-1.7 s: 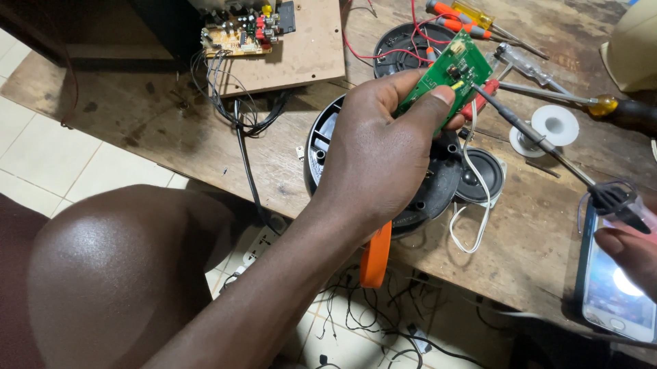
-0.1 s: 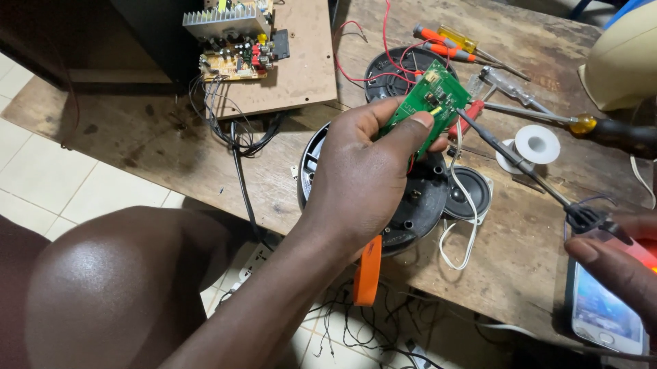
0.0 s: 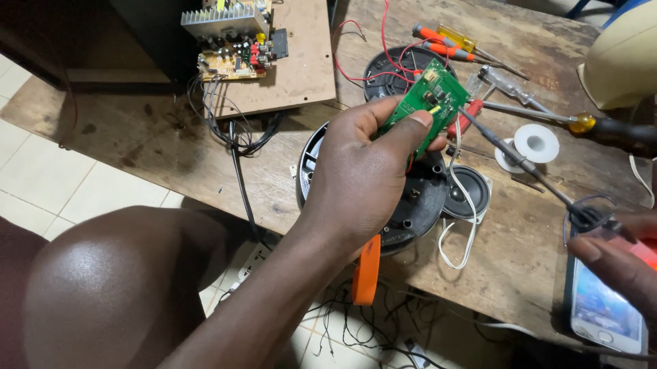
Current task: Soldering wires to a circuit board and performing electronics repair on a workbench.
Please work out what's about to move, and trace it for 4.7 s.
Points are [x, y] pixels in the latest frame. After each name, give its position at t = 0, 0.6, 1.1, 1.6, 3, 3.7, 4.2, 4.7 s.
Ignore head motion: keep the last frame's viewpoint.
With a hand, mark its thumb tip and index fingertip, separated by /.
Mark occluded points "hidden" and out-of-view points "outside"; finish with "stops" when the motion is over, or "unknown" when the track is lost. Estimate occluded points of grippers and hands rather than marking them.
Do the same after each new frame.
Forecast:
green circuit board: [429, 108] [425, 104] [428, 101] [425, 105] [415, 90] [418, 113] [443, 112] [441, 120]
soldering iron with red light: [579, 214] [573, 213] [568, 207] [565, 210] hidden [613, 180] [595, 188] [564, 187]
left hand: [431, 114]/[454, 115] [425, 111]/[448, 106] [428, 111]/[455, 105] [425, 110]/[452, 110] [417, 98]/[436, 86] [421, 111]/[441, 101] [443, 119]/[454, 143] [438, 126]/[459, 133]

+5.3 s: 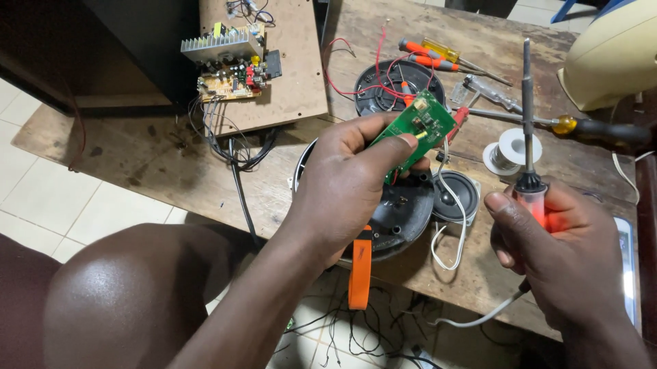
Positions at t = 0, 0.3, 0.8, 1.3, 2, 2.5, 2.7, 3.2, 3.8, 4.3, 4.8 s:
green circuit board: [417, 133] [422, 134] [430, 146] [436, 151] [430, 142] [400, 121] [410, 122] [410, 123] [413, 129] [407, 128] [408, 124]
soldering iron with red light: [530, 183] [533, 183] [519, 177] [499, 154] [516, 171] [527, 221] [523, 235] [583, 254] outside [607, 238] [528, 228]
left hand: [412, 139]/[436, 137] [417, 141]/[440, 136] [429, 158]/[456, 154] [435, 157]/[465, 150] [427, 149]/[451, 151] [402, 121]/[421, 117] [413, 124]/[430, 118] [410, 126]/[430, 126] [413, 129]/[430, 148] [409, 129]/[428, 123] [406, 132]/[429, 135]
right hand: [491, 197]/[508, 234] [494, 197]/[509, 232] [483, 189]/[481, 203] [459, 170]/[465, 163] [478, 184]/[477, 175] [514, 231]/[527, 229] [513, 241]/[534, 237] [536, 248]/[568, 249] [604, 275]/[642, 282] [641, 230]/[650, 288] [523, 247]/[507, 241]

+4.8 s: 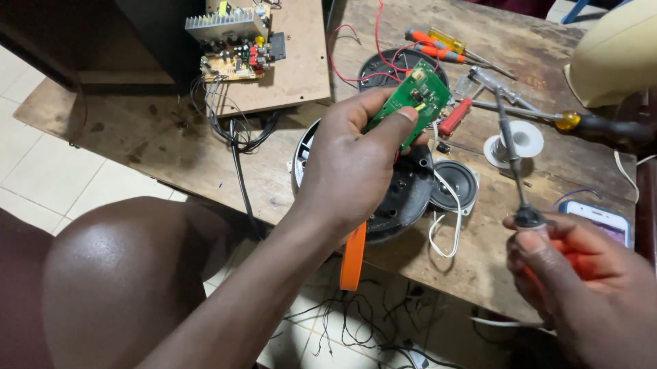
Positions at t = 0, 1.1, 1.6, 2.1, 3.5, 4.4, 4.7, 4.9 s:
green circuit board: [413, 104] [406, 88] [408, 91] [410, 96] [413, 97] stops
soldering iron with red light: [528, 217] hidden [560, 205] [559, 209] [559, 214] [570, 214] [570, 204] [562, 196]
left hand: [411, 111]/[434, 115] [401, 98]/[426, 95] [405, 99]/[430, 96] [407, 102]/[431, 95] [409, 103]/[435, 105] stops

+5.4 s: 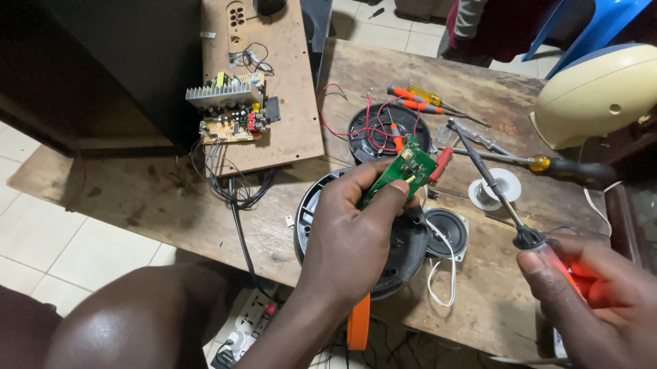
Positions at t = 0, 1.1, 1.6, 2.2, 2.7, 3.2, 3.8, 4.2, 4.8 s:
green circuit board: [403, 177] [433, 222] [447, 245] [448, 243] [442, 250] [441, 253] [441, 254] [440, 247] [443, 245]
soldering iron with red light: [528, 238] [564, 233] [514, 218] [518, 213] [505, 215] [500, 219] [500, 216] [552, 241] [514, 251]
white speaker wire: [452, 256] [454, 268] [453, 288] [457, 220] [450, 220] [446, 218] [449, 220] [447, 289] [446, 291]
left hand: [406, 180]/[424, 181] [424, 242]/[449, 199] [417, 268]/[451, 225] [451, 240]/[455, 203] [441, 220]/[453, 195] [438, 216]/[450, 196] [443, 229]/[464, 208] [433, 218]/[455, 202] [427, 221]/[443, 215]
right hand: [525, 256]/[521, 257] [527, 244]/[521, 258] [480, 249]/[474, 239] [481, 246]/[471, 225] [472, 247]/[463, 230] [469, 249]/[462, 237] [473, 245]/[463, 234] [532, 250]/[535, 274] [489, 258]/[525, 270]

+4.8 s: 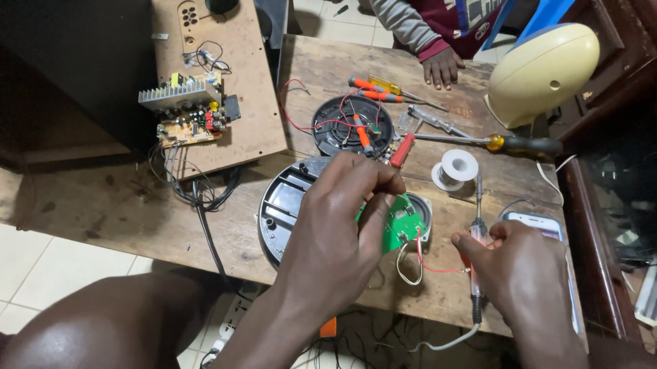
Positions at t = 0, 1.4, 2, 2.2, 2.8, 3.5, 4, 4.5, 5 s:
green circuit board: [398, 222] [397, 235] [397, 243] [394, 253] [394, 261] [404, 246] [406, 247] [405, 258] hidden
white speaker wire: [411, 269] [412, 201] [401, 278] [401, 279] [403, 280] [415, 217] [414, 219] [410, 278] hidden
left hand: [381, 200]/[396, 193] [398, 203]/[410, 191] [387, 222]/[409, 201] [375, 225]/[404, 217] [382, 223]/[402, 218] [389, 221]/[408, 208] [388, 224]/[398, 212] [393, 229]/[388, 222] [411, 230]/[389, 233]
right hand: [455, 236]/[490, 244] [425, 204]/[422, 201] [430, 214]/[420, 208] [427, 221]/[415, 218] [424, 219]/[411, 221] [440, 213]/[428, 210] [429, 217]/[419, 216] [426, 221]/[422, 219] [427, 226]/[422, 224]

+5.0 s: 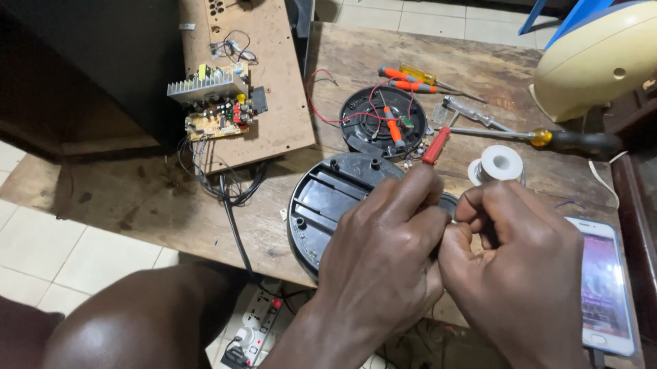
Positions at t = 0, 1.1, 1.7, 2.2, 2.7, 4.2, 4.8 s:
razor blade: [438, 113] hidden hidden [520, 189] [488, 184] [472, 199] [468, 200]
white speaker wire: hidden [453, 227] [454, 223] [461, 229] [459, 209] [467, 218] [465, 217]
left hand: [455, 236]/[430, 238] [429, 235]/[429, 228] [440, 218]/[443, 212] [441, 208]/[448, 200] [453, 211]/[458, 205] [461, 217]/[464, 215] [459, 215]/[461, 215]
right hand: [469, 230]/[464, 228] [440, 126]/[446, 107] [446, 73]/[454, 72] [525, 210]/[520, 195] [485, 209]/[477, 198] [483, 218]/[475, 200] [479, 222]/[474, 200]

